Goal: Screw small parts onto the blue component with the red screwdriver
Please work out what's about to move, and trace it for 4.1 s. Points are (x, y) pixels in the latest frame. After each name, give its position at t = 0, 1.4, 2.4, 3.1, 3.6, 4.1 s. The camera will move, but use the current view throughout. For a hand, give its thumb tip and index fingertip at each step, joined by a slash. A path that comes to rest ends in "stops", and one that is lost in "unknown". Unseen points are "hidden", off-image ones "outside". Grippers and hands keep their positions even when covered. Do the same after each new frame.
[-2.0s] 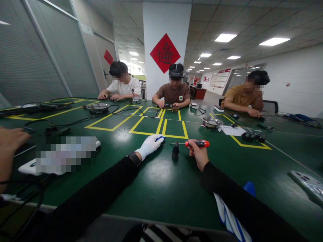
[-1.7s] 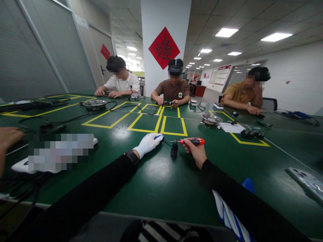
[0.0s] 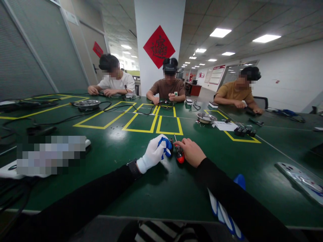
red and black screwdriver: (179, 153) (179, 158) (179, 158) (179, 158) (179, 151) (187, 143)
left hand: (166, 140)/(168, 147) (172, 154)/(175, 141) (171, 152)/(173, 135) stops
right hand: (181, 147)/(174, 145) (173, 148)/(172, 150) (173, 149)/(172, 150) (174, 149)/(174, 150) (182, 143)/(178, 144) (187, 140)/(186, 137)

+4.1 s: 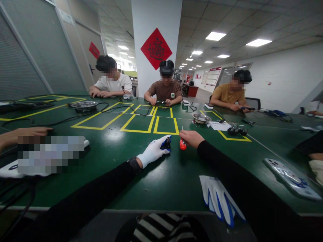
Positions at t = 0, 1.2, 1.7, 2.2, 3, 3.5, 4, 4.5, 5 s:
red and black screwdriver: (183, 143) (198, 133) (191, 136) (192, 136) (192, 136) (190, 133) (192, 138) (192, 131) (191, 133)
left hand: (169, 152)/(171, 136) (170, 149)/(171, 138) (170, 149)/(171, 139) (170, 149)/(170, 140) (170, 149)/(169, 142) (169, 148)/(167, 145) stops
right hand: (183, 139)/(182, 136) (191, 134)/(188, 133) (182, 139)/(180, 138) (182, 139)/(179, 137) (182, 138)/(179, 137) (178, 138)/(179, 131) (179, 138)/(182, 139) (183, 136)/(187, 128) (182, 139)/(183, 129)

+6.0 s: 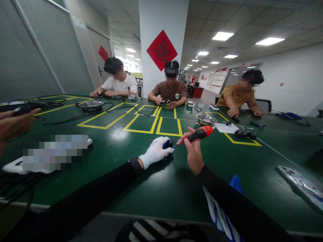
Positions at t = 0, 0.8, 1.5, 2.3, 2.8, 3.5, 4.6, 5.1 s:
red and black screwdriver: (197, 135) (195, 141) (196, 140) (190, 141) (191, 140) (192, 132) (195, 134) (196, 135)
right hand: (187, 139)/(189, 130) (181, 143)/(179, 141) (181, 141)/(181, 140) (179, 144)/(178, 135) (179, 142)/(180, 138) (184, 138)/(182, 134) (185, 140)/(185, 136) (186, 139)/(185, 135)

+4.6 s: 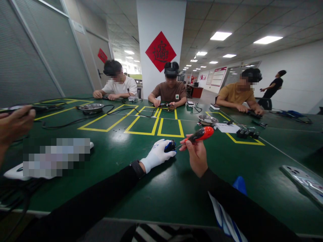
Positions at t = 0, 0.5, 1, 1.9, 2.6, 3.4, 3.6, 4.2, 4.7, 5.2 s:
red and black screwdriver: (198, 136) (199, 136) (200, 140) (216, 140) (205, 139) (193, 143) (191, 143) (191, 142) (193, 142) (183, 152)
left hand: (175, 152)/(173, 147) (175, 152)/(173, 148) (175, 152)/(174, 149) (176, 153)/(172, 135) (175, 153)/(172, 134) (161, 141)/(159, 136) (161, 142)/(158, 135) (157, 134)/(156, 129) (165, 144)/(165, 139) (159, 133)/(160, 132)
right hand: (188, 141)/(187, 137) (188, 141)/(187, 137) (186, 141)/(184, 144) (206, 135)/(205, 137) (198, 136)/(198, 137) (186, 139)/(187, 140) (184, 140)/(185, 142) (187, 139)/(188, 141) (190, 139)/(191, 140) (183, 150)/(179, 150)

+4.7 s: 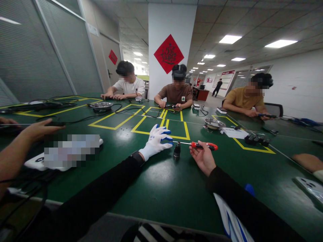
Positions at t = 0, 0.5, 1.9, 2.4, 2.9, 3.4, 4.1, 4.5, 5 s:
red and black screwdriver: (201, 145) (190, 155) (190, 163) (190, 163) (190, 163) (190, 163) (190, 163) (190, 163) (187, 159)
small screw: (172, 140) hidden (182, 151) (186, 150) (186, 148) (180, 152) (179, 152) hidden hidden
left hand: (172, 145)/(171, 140) (166, 134)/(168, 134) (181, 150)/(185, 154) (183, 150)/(184, 152) (180, 149)/(185, 144) (179, 157)/(180, 137) (180, 158)/(183, 145) (179, 160)/(185, 146) (182, 157)/(182, 139)
right hand: (198, 142)/(198, 143) (190, 153)/(186, 152) (185, 155)/(183, 154) (186, 154)/(184, 154) (188, 151)/(187, 149) (182, 154)/(181, 153) (182, 153)/(181, 154) (193, 145)/(186, 147) (192, 157)/(182, 154)

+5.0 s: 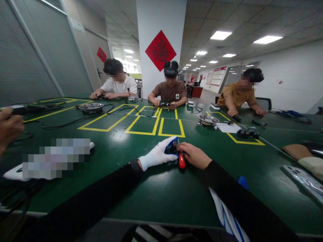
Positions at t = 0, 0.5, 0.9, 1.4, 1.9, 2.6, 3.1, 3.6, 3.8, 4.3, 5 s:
red and black screwdriver: (181, 157) (186, 160) (187, 148) (204, 138) (203, 147) (204, 141) (205, 142) (207, 140) (202, 133) (201, 138) (201, 137)
left hand: (177, 155)/(177, 137) (149, 127)/(167, 130) (165, 134)/(170, 131) (176, 156)/(178, 137) (176, 156)/(178, 141) (176, 153)/(177, 144) (176, 153)/(177, 144) (176, 152)/(177, 143) (176, 152)/(177, 144) (177, 155)/(177, 144) (176, 153)/(176, 150)
right hand: (187, 154)/(178, 152) (188, 155)/(182, 157) (186, 147)/(182, 146) (195, 139)/(191, 139) (188, 147)/(186, 145) (192, 140)/(190, 138) (187, 143)/(190, 140) (191, 140)/(193, 136) (192, 139)/(192, 130) (188, 144)/(189, 133) (187, 143)/(190, 138)

